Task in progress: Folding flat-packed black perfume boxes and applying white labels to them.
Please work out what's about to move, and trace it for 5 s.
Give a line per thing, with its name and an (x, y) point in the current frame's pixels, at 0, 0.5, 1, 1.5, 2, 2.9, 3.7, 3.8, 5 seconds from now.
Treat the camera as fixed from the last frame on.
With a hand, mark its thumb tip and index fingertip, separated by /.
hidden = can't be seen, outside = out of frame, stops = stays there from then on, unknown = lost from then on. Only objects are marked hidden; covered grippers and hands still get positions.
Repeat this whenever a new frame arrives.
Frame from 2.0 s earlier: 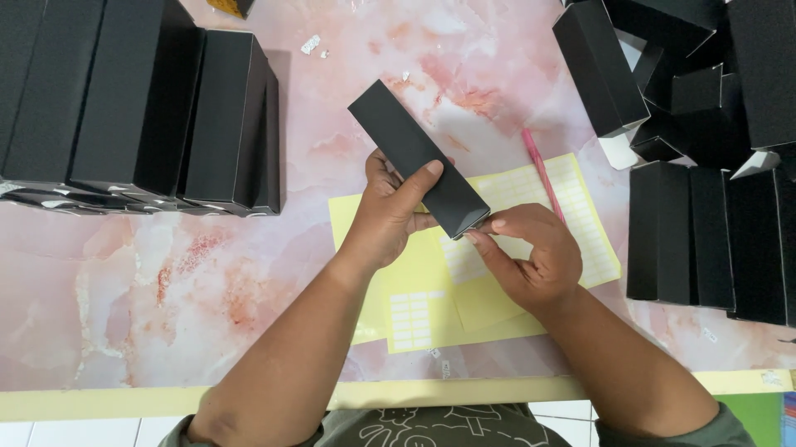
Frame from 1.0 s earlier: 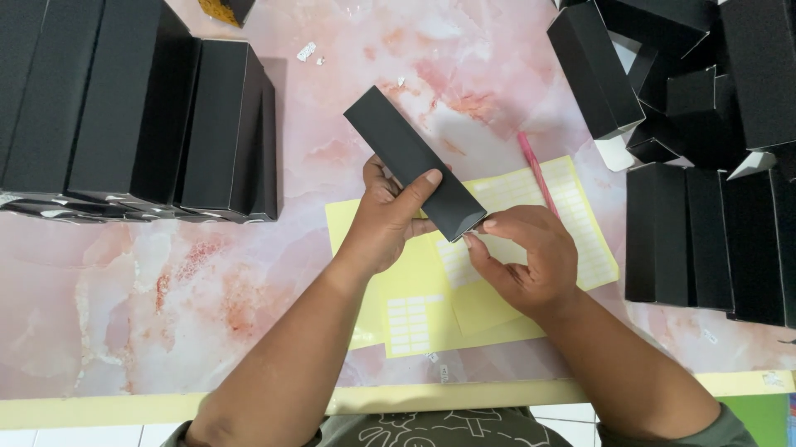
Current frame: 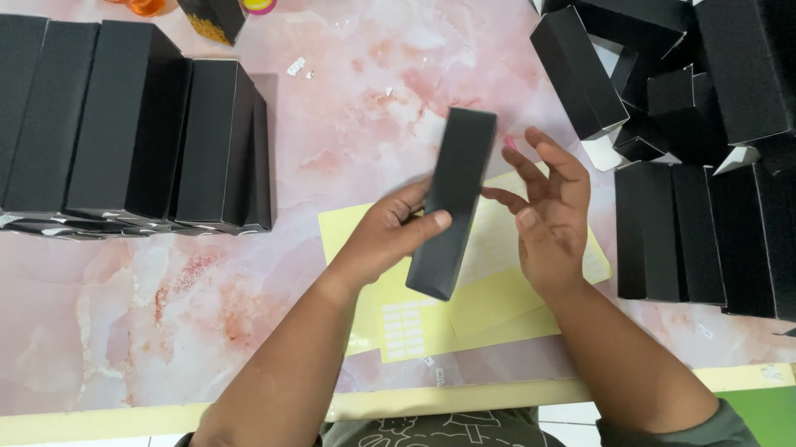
black perfume box: (451, 204) (496, 184) (499, 159) (492, 144) (382, 123) (203, 138) (178, 134) (181, 134) (185, 130)
left hand: (450, 212)/(450, 176) (363, 197)/(430, 150) (443, 221)/(429, 169) (420, 187)/(399, 141) (343, 263)/(233, 181) (267, 279)/(190, 256) (263, 269)/(188, 238) (265, 268)/(190, 234) (389, 241)/(396, 206)
right hand: (524, 209)/(543, 151) (561, 147)/(565, 121) (568, 132)/(572, 120) (558, 134)/(575, 123) (461, 94)/(467, 69) (195, 51)/(185, 23) (193, 57)/(189, 13) (193, 58)/(185, 25) (376, 177)/(360, 132)

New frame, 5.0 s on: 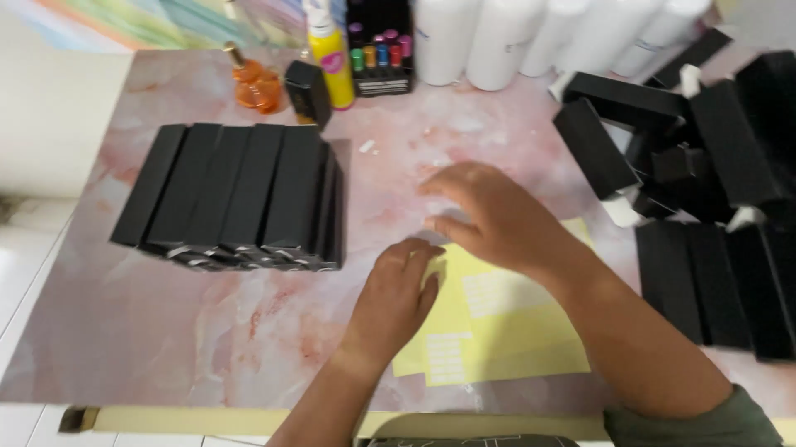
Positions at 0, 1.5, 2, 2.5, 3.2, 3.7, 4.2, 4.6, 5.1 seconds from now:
black perfume box: hidden outside outside (693, 267) (545, 222) (545, 222) (527, 231) (509, 243) (522, 252)
left hand: (436, 274)/(442, 246) outside outside (568, 231)/(521, 185) (471, 232)/(470, 204) (467, 228)/(470, 204) (462, 234)/(487, 211) (497, 272)/(465, 199) (502, 270)/(497, 254)
right hand: (429, 222)/(419, 191) (789, 344)/outside outside outside (634, 215)/(628, 209) (640, 213)/(628, 205) (621, 213)/(607, 210) (573, 222)/(558, 222) (535, 270)/(546, 254)

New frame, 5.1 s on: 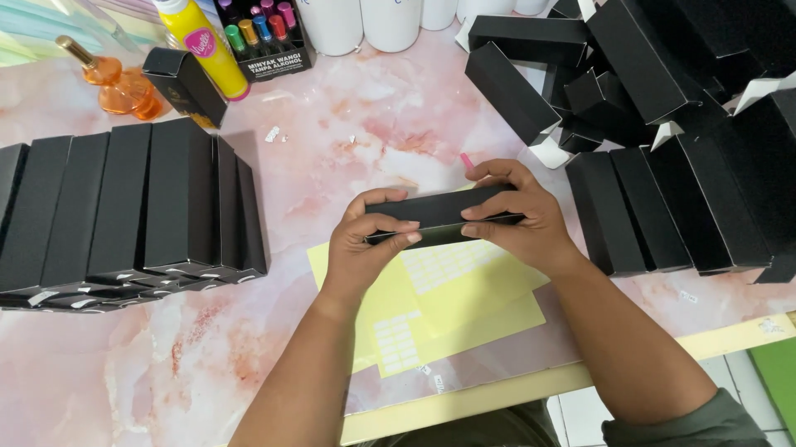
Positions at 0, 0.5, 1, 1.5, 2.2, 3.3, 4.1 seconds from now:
black perfume box: (443, 216) (445, 219) (452, 218) (452, 220) (425, 205) (433, 217) (440, 212)
left hand: (423, 240)/(414, 224) (433, 244)/(420, 205) (438, 245)/(398, 181) (438, 248)/(387, 176) (403, 229)/(393, 210) (409, 228)/(404, 213) (378, 211)/(377, 179)
right hand: (459, 232)/(465, 213) (446, 223)/(449, 223) (430, 231)/(441, 238) (412, 236)/(413, 245) (482, 216)/(478, 163) (465, 215)/(468, 202) (468, 227)/(473, 212)

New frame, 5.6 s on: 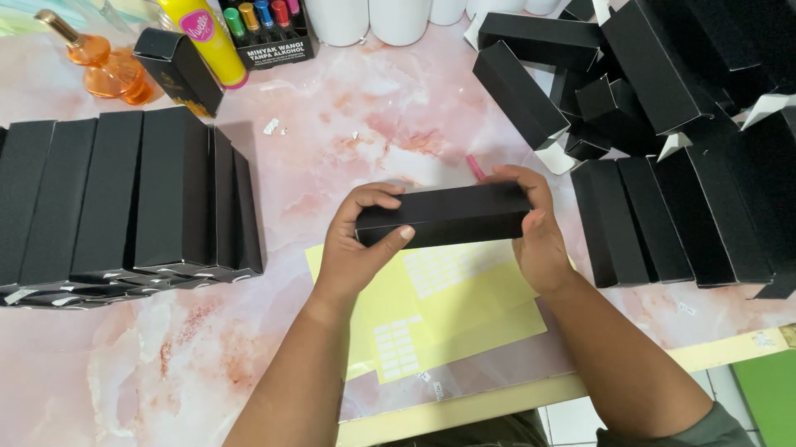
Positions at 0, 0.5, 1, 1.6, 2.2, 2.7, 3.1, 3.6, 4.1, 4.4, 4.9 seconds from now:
black perfume box: (443, 215) (452, 213) (442, 223) (449, 219) (452, 216) (459, 218) (466, 218) (473, 220) (449, 216) (436, 203) (439, 207)
left hand: (414, 227)/(394, 206) (358, 194)/(374, 162) (423, 232)/(402, 205) (431, 237)/(419, 225) (437, 244)/(402, 176) (445, 250)/(401, 173) (445, 252)/(397, 170) (448, 255)/(397, 169) (437, 246)/(379, 158) (420, 238)/(355, 153) (414, 240)/(356, 154)
right hand: (544, 209)/(500, 169) (508, 218)/(511, 181) (502, 206)/(487, 205) (467, 240)/(477, 216) (464, 216)/(474, 216) (453, 226)/(460, 228) (440, 232)/(448, 239) (422, 243)/(433, 245) (446, 227)/(453, 225) (495, 196)/(495, 193) (504, 203)/(517, 174)

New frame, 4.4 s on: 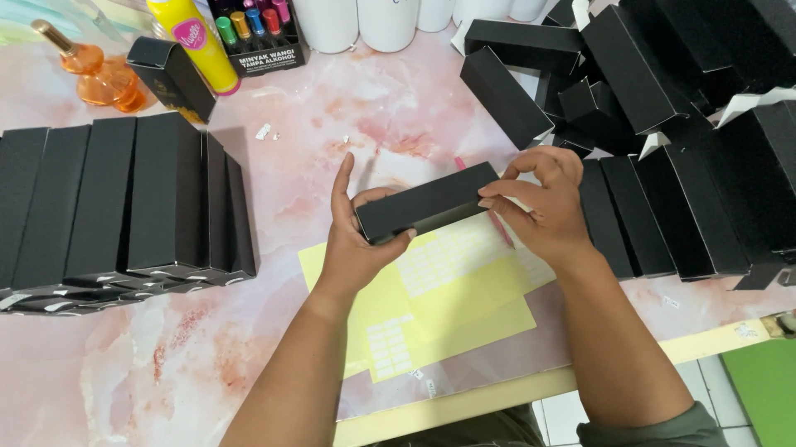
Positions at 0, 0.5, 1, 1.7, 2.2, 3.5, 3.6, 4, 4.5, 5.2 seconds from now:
black perfume box: (427, 204) (430, 207) (439, 224) (448, 220) (433, 219) (434, 222) (434, 223) (432, 214) (429, 214) (425, 206)
left hand: (411, 238)/(346, 156) (406, 240)/(347, 157) (420, 242)/(391, 175) (394, 213)/(411, 207) (421, 236)/(397, 199) (427, 235)/(393, 187) (425, 234)/(390, 187) (387, 205)/(381, 187) (414, 228)/(382, 181) (369, 220)/(363, 164)
right hand: (483, 195)/(484, 192) (492, 203)/(504, 174) (470, 239)/(467, 197) (499, 193)/(502, 155) (482, 198)/(472, 182) (483, 201)/(483, 167) (484, 198)/(476, 194) (468, 210)/(482, 165) (465, 219)/(473, 180) (447, 229)/(450, 184)

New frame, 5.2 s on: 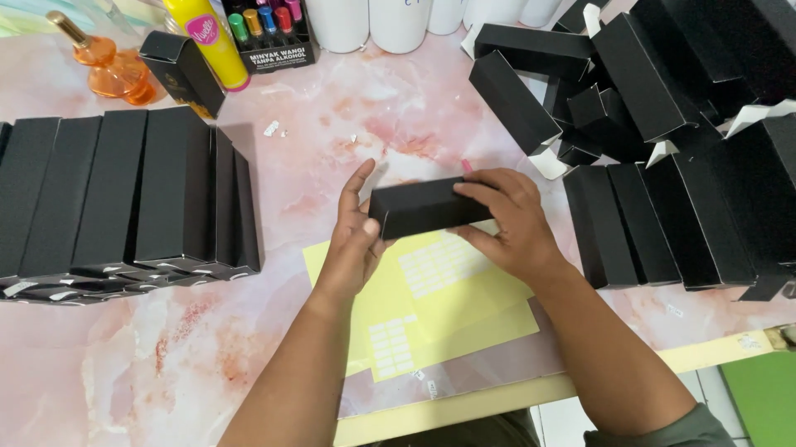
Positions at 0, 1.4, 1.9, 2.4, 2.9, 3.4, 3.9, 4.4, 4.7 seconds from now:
black perfume box: (432, 207) (447, 206) (453, 204) (456, 210) (452, 219) (440, 221) (442, 216) (453, 212) (452, 211)
left hand: (376, 220)/(371, 165) (418, 234)/(404, 209) (411, 246)/(408, 201) (435, 265)/(417, 194) (428, 229)/(417, 206) (411, 224)/(387, 194) (411, 219)/(380, 177) (413, 239)/(395, 176) (412, 240)/(397, 179)
right hand: (452, 232)/(457, 187) (452, 232)/(474, 184) (458, 232)/(508, 171) (472, 228)/(478, 194) (461, 248)/(474, 181) (430, 252)/(466, 173) (431, 247)/(472, 165) (441, 241)/(488, 167) (442, 239)/(485, 167)

